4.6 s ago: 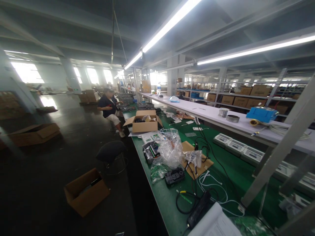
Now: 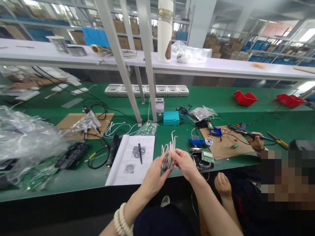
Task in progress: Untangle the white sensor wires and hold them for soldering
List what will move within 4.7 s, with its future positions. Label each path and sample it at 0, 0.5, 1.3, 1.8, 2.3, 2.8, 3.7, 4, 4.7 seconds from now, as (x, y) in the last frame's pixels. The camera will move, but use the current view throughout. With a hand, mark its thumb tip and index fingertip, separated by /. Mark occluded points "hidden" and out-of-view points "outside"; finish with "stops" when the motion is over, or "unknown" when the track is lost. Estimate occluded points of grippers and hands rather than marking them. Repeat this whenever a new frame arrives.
coiled white sensor wires: (168, 155) (176, 164) (177, 171) (172, 169) (174, 172) (180, 173) (181, 178) (183, 176) (175, 167)
left hand: (169, 170)/(167, 154) (173, 179)/(176, 169) (173, 178)/(171, 163) (168, 171)/(165, 159) (169, 177)/(168, 166) (170, 174)/(169, 170) (175, 177)/(166, 174) (175, 176)/(164, 173) (169, 166)/(163, 166)

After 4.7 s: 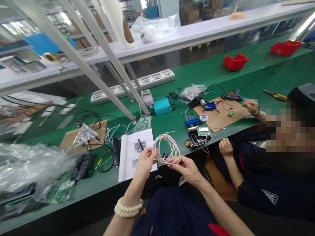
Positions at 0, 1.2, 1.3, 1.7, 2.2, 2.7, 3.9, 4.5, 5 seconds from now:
coiled white sensor wires: (166, 149) (183, 156) (181, 154) (186, 152) (182, 153) (184, 158) (191, 153) (198, 155) (206, 158)
left hand: (159, 150)/(156, 152) (173, 156)/(172, 155) (171, 155)/(170, 155) (181, 156)/(185, 161) (184, 154)/(186, 158) (185, 155)/(186, 167) (190, 159)/(190, 158) (199, 163)/(197, 160) (209, 165)/(207, 164)
right hand: (173, 166)/(172, 166) (191, 158)/(188, 174) (195, 159)/(192, 176) (209, 149)/(210, 166) (195, 149)/(190, 154) (200, 143)/(197, 157) (210, 149)/(205, 152) (215, 148)/(212, 146) (230, 155)/(226, 151)

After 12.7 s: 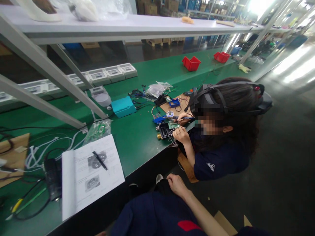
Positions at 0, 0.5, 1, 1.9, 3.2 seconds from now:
coiled white sensor wires: (174, 139) (173, 144) (173, 148) (171, 157) (170, 149)

